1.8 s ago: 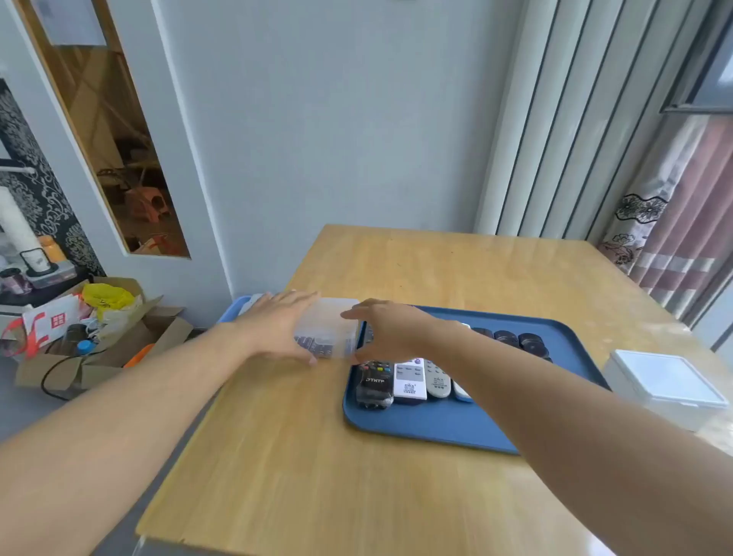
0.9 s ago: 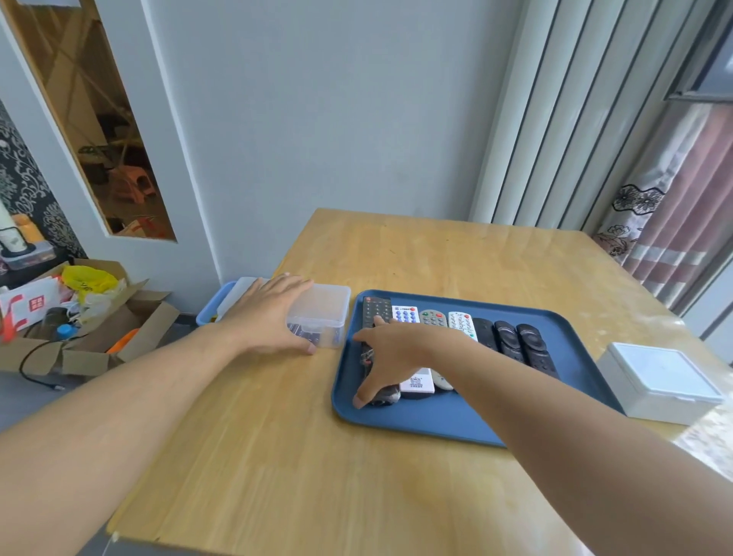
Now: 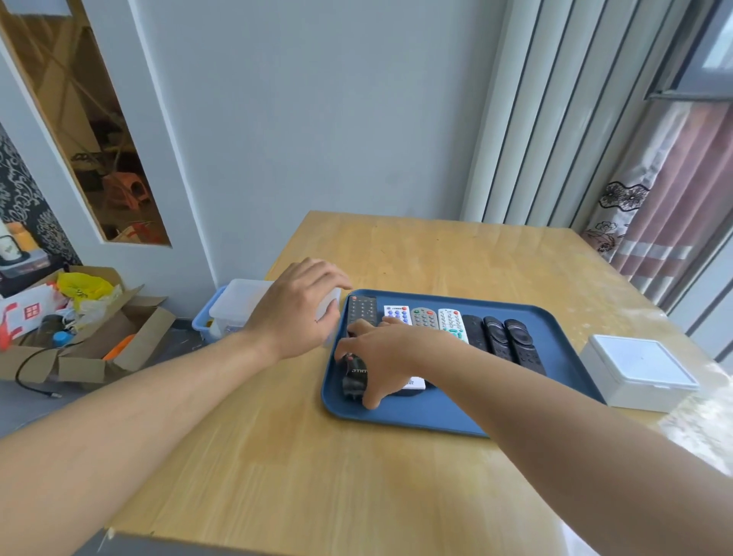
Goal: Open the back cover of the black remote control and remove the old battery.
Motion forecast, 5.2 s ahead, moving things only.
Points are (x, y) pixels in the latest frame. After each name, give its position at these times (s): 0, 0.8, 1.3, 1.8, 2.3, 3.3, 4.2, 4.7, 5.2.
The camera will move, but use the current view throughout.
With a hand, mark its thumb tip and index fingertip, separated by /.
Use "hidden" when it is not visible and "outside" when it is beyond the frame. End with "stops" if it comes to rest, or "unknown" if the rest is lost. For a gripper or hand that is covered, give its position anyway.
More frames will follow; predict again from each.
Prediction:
black remote control in plastic wrap: (359, 346) (399, 306) (413, 257) (420, 285) (423, 298) (414, 301) (421, 311) (411, 307) (418, 317)
black battery cover: hidden hidden (404, 298) (409, 320) (418, 335) (463, 412) stops
left hand: (330, 299)/(345, 289) (351, 240)/(357, 234) (391, 274)/(410, 282) (398, 292)/(417, 295) (397, 297)/(414, 310) (390, 282)/(396, 282) (405, 296)/(410, 290) (396, 281)/(411, 287) (401, 280)/(431, 318)
right hand: (368, 400)/(338, 354) (405, 306)/(390, 295) (421, 295)/(416, 277) (419, 314)/(415, 297) (421, 319)/(426, 312) (409, 337)/(408, 327) (413, 341)/(412, 341) (417, 332)/(410, 340) (409, 342)/(402, 342)

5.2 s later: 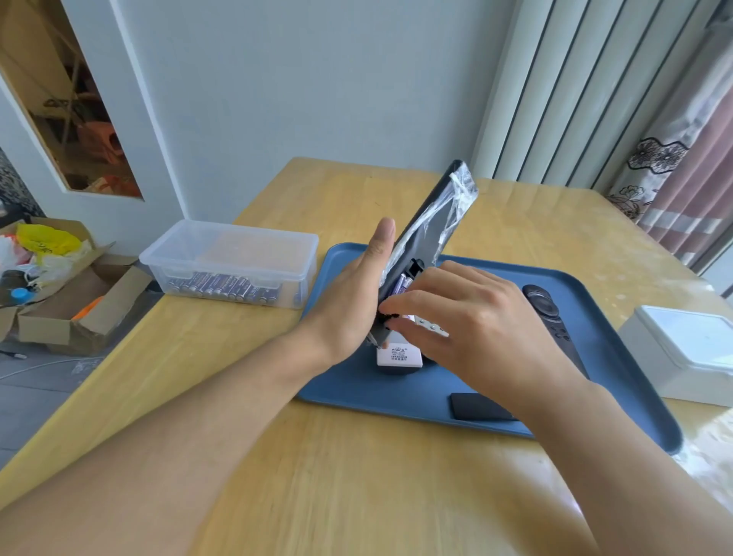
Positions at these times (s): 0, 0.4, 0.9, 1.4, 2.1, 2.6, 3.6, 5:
black remote control in plastic wrap: (420, 249) (417, 255) (385, 224) (412, 214) (465, 220) (424, 202) (429, 192) (411, 209)
old dark purple battery: (400, 288) (395, 304) hidden hidden hidden (461, 304) (462, 305) hidden
old dark purple battery: (408, 287) (399, 280) (390, 273) hidden hidden (433, 275) (436, 267) (433, 264)
left hand: (396, 214)/(434, 273) (380, 217)/(431, 282) (368, 239)/(393, 252) (417, 258)/(420, 244) (435, 285)/(449, 253) (418, 253)/(424, 228) (422, 247)/(427, 217) (415, 257)/(416, 236)
right hand: (402, 305)/(392, 305) (406, 283)/(403, 277) (436, 276)/(413, 281) (439, 262)/(445, 268) (453, 280)/(458, 283) (441, 264)/(450, 283) (447, 263)/(447, 290) (435, 264)/(442, 266)

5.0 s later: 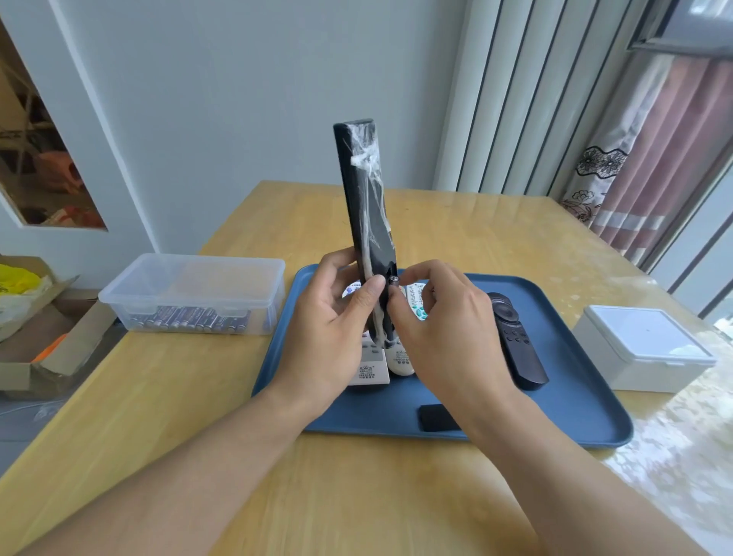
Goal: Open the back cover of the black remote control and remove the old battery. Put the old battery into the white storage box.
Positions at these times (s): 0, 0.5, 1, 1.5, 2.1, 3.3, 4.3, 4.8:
black remote control in plastic wrap: (370, 232) (332, 267) (324, 301) (320, 337) stops
old dark purple battery: hidden (432, 300) (430, 312) (424, 300) (541, 256) hidden hidden hidden
old dark purple battery: (393, 283) (420, 283) (421, 301) (416, 294) (540, 223) (728, 365) (685, 364) (654, 316)
white lidded storage box: (643, 349) (643, 349) (643, 349) (643, 349) (643, 349) (658, 345) (627, 341) (613, 312)
left hand: (375, 278)/(375, 258) (324, 262)/(342, 266) (316, 285)/(316, 277) (306, 325)/(301, 320) (483, 300)/(474, 257) (689, 356)/(629, 299) (575, 279)/(595, 275) (628, 375)/(589, 291)
right hand: (394, 283)/(401, 285) (426, 272)/(423, 280) (408, 295)/(395, 285) (406, 305)/(399, 274) (535, 224)/(519, 218) (669, 372)/(722, 395) (650, 378)/(661, 370) (639, 330)/(644, 332)

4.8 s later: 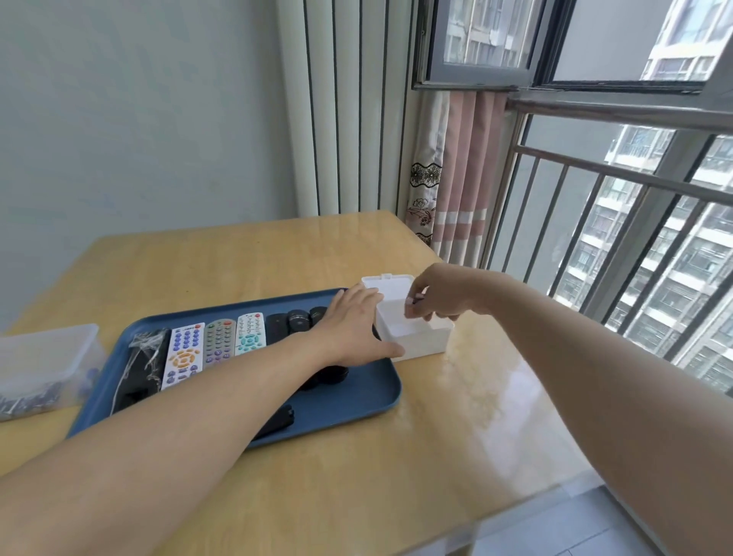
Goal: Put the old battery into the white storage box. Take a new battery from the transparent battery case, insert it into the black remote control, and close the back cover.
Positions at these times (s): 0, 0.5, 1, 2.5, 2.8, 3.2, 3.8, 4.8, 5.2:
transparent battery case: (46, 371) (46, 371) (46, 371) (16, 369) (29, 367) outside stops
left hand: (405, 349)/(381, 290) (368, 320)/(344, 260) (191, 331)/(185, 297) outside outside outside outside outside outside
right hand: (405, 313)/(413, 313) (405, 325)/(411, 326) (293, 321)/(296, 318) (63, 266)/(18, 252) (99, 297)/(60, 273) (67, 352)/(44, 357) (73, 372)/(53, 375) (62, 353)/(75, 369) (47, 357)/(66, 369)

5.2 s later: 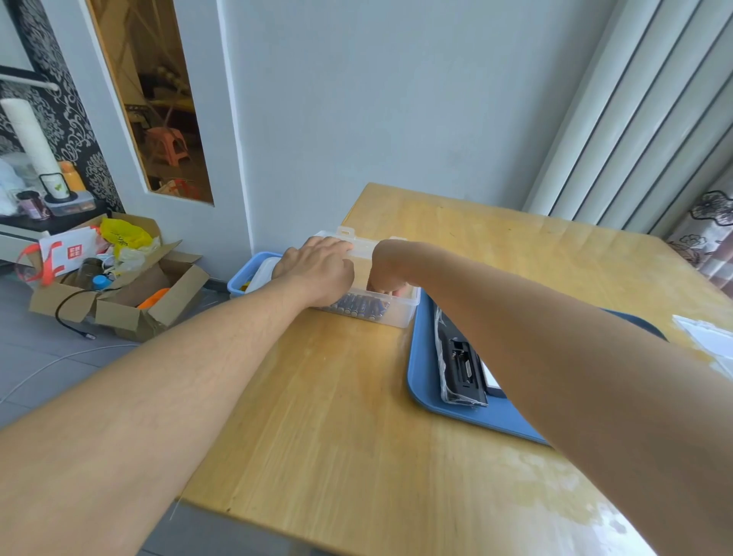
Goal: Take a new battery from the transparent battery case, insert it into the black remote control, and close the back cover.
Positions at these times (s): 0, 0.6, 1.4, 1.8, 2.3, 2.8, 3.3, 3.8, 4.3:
black remote control in plastic wrap: (457, 350) (457, 350) (457, 350) (456, 334) (523, 238) (530, 278) (519, 273) stops
new blue and orange battery: hidden hidden (531, 271) (524, 291) (575, 280) (543, 316) (522, 319) stops
left hand: (340, 256)/(347, 241) (331, 261)/(348, 239) (495, 343)/(457, 315) (486, 396)/(425, 325) (541, 322)/(516, 274) (540, 335)/(545, 282) (513, 285)/(527, 274) (515, 285)/(529, 274) (523, 279)/(530, 279)
right hand: (382, 279)/(383, 292) (362, 299)/(351, 304) (534, 264)/(527, 270) (536, 285)/(528, 291) (599, 273)/(584, 275) (549, 327)/(556, 316) (524, 341)/(549, 337) (515, 339)/(563, 336) (516, 336)/(556, 342)

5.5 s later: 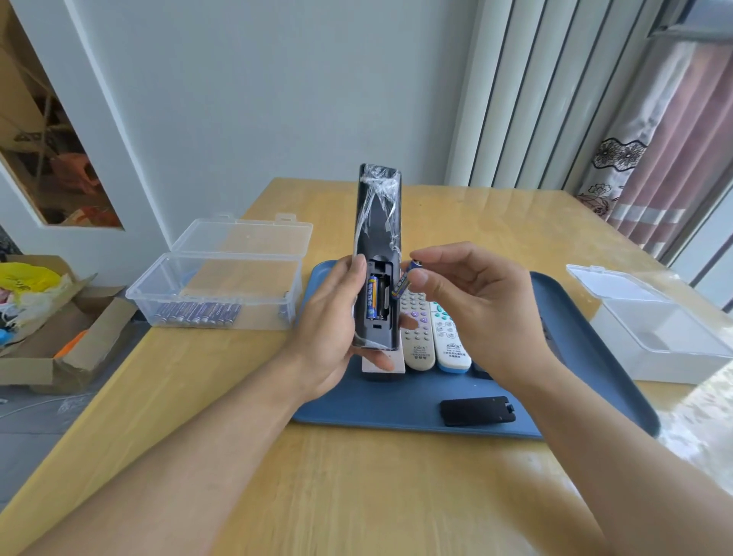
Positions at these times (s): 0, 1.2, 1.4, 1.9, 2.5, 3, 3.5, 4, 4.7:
black remote control in plastic wrap: (378, 256) (366, 259) (366, 261) (368, 263) (348, 260) (363, 265) (358, 259) (375, 265) (375, 264)
black battery cover: (478, 410) (478, 410) (478, 410) (478, 410) (478, 410) (471, 413) (445, 281) (406, 303) (446, 253)
new blue and orange battery: (372, 297) (373, 313) (374, 314) (377, 319) (364, 310) (372, 295) (367, 301) (364, 314) (376, 294)
new blue and orange battery: (405, 280) (384, 307) (385, 307) (388, 315) (374, 306) (380, 292) (377, 298) (375, 312) (387, 294)
left hand: (367, 255)/(399, 260) (380, 278)/(389, 262) (381, 277)/(388, 258) (387, 289)/(394, 266) (367, 282)/(371, 266) (390, 317)/(386, 261) (380, 303)/(384, 251) (364, 261)/(391, 253) (391, 322)/(402, 260)
right hand: (414, 276)/(416, 260) (388, 304)/(400, 258) (384, 305)/(403, 291) (384, 308)/(416, 301) (418, 333)/(440, 333) (463, 440)/(474, 402) (425, 293)/(428, 291) (406, 312)/(423, 308) (442, 252)/(446, 251)

